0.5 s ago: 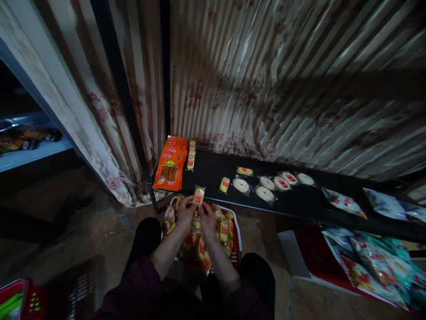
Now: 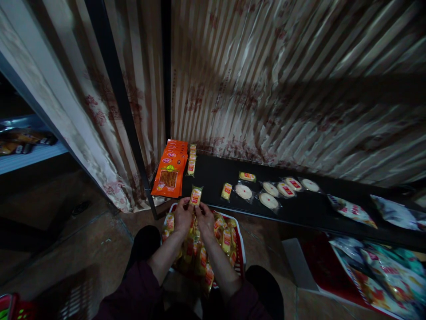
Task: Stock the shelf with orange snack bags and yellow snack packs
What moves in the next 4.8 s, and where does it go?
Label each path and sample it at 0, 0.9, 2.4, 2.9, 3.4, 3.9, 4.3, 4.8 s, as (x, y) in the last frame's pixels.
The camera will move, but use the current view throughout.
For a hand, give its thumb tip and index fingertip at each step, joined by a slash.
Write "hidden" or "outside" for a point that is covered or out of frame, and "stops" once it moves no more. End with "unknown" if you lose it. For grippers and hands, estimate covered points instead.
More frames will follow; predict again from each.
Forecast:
yellow snack pack with red label: (196, 196) (193, 182) (191, 173) stops
left hand: (191, 205)/(191, 200) (189, 191)/(191, 184) (192, 180)/(192, 176) (192, 180)/(192, 176) (193, 180)/(191, 176) (193, 180)/(191, 177) (193, 186)/(192, 182) (194, 197)/(196, 194)
right hand: (197, 205)/(196, 202) (195, 189)/(194, 186) (194, 182)/(192, 178) (194, 181)/(192, 176) (195, 181)/(193, 174) (195, 182)/(193, 175) (196, 186)/(196, 180) (198, 197)/(196, 188)

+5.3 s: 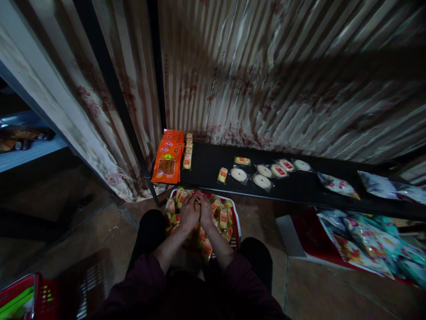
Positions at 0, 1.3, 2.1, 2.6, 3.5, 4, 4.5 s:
left hand: (195, 203)/(199, 198) (186, 226)/(188, 214) (191, 210)/(190, 204) (193, 202)/(190, 202) (197, 197)/(194, 199) (198, 196)/(195, 200) unknown
right hand: (199, 203)/(193, 195) (198, 223)/(195, 215) (200, 219)/(198, 210) (200, 215)/(199, 208) (204, 216)/(204, 208) (208, 215)/(204, 214) (206, 216)/(205, 210)

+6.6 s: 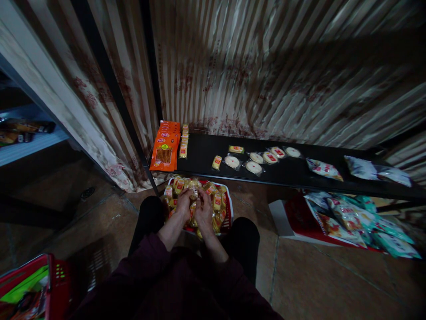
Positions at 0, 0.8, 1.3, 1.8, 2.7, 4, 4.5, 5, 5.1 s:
yellow snack pack with red label: (193, 191) (193, 191) (193, 191) (194, 192) (196, 193) (193, 186) (189, 175) (187, 166) (187, 165)
left hand: (194, 190)/(192, 189) (191, 190)/(191, 189) (192, 191)/(194, 189) (193, 191)/(194, 190) (196, 193)/(193, 191) (190, 195)/(192, 185) (184, 186)/(187, 175) (183, 175)/(185, 167) (182, 174)/(184, 166)
right hand: (199, 200)/(197, 190) (200, 200)/(193, 193) (200, 198)/(194, 193) (199, 199)/(195, 191) (201, 198)/(196, 192) (197, 191)/(197, 186) (190, 182)/(190, 177) (189, 171)/(189, 167) (189, 169)/(189, 165)

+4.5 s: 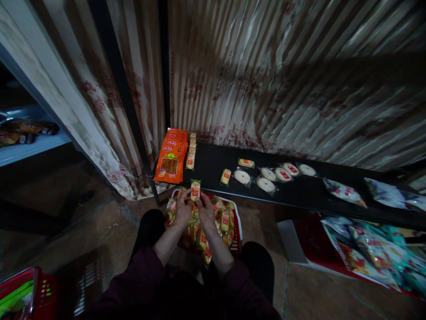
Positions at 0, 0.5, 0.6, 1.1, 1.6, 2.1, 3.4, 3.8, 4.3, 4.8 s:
yellow snack pack with red label: (196, 190) (194, 179) (194, 178) (192, 171) stops
left hand: (191, 202)/(193, 190) (190, 190)/(192, 181) (189, 189)/(191, 180) (187, 180)/(189, 175) (186, 178)/(190, 170) (186, 176)/(189, 169) (186, 179)/(188, 170) (188, 189)/(193, 183) unknown
right hand: (197, 198)/(197, 192) (197, 186)/(196, 181) (196, 184)/(196, 179) (194, 177)/(194, 172) (192, 176)/(193, 170) (192, 175)/(193, 170) (193, 174)/(197, 169) (196, 180)/(199, 176) unknown

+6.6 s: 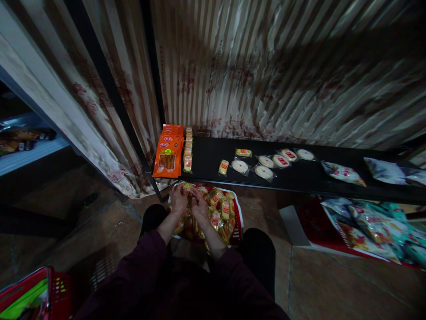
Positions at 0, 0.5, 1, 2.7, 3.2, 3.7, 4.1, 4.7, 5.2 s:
yellow snack pack with red label: (188, 188) (195, 190) (201, 193) (203, 194) (202, 197) (203, 195) (205, 195) (209, 198) (209, 198)
left hand: (183, 190)/(184, 185) (194, 189)/(194, 188) (198, 193)/(194, 191) (202, 192)/(203, 190) unknown
right hand: (194, 199)/(192, 186) (203, 200)/(202, 191) (206, 204)/(207, 196) (209, 209)/(209, 200) (208, 211)/(206, 203) (211, 210)/(208, 205) stops

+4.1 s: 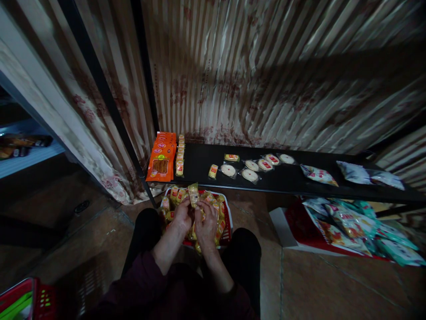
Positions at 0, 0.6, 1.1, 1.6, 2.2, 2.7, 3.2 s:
yellow snack pack with red label: (194, 196) (198, 198) (198, 199) (199, 200) (197, 199) (194, 193) (194, 179)
left hand: (193, 201)/(193, 198) (196, 204)/(194, 200) (197, 204)/(195, 199) (198, 205)/(196, 196) (194, 205)/(194, 196) (192, 199)/(193, 192) (192, 185)/(192, 179)
right hand: (200, 208)/(197, 204) (199, 208)/(201, 201) (200, 209)/(200, 204) (202, 209)/(203, 202) (199, 208)/(200, 202) (195, 201)/(197, 197) (194, 185)/(196, 182)

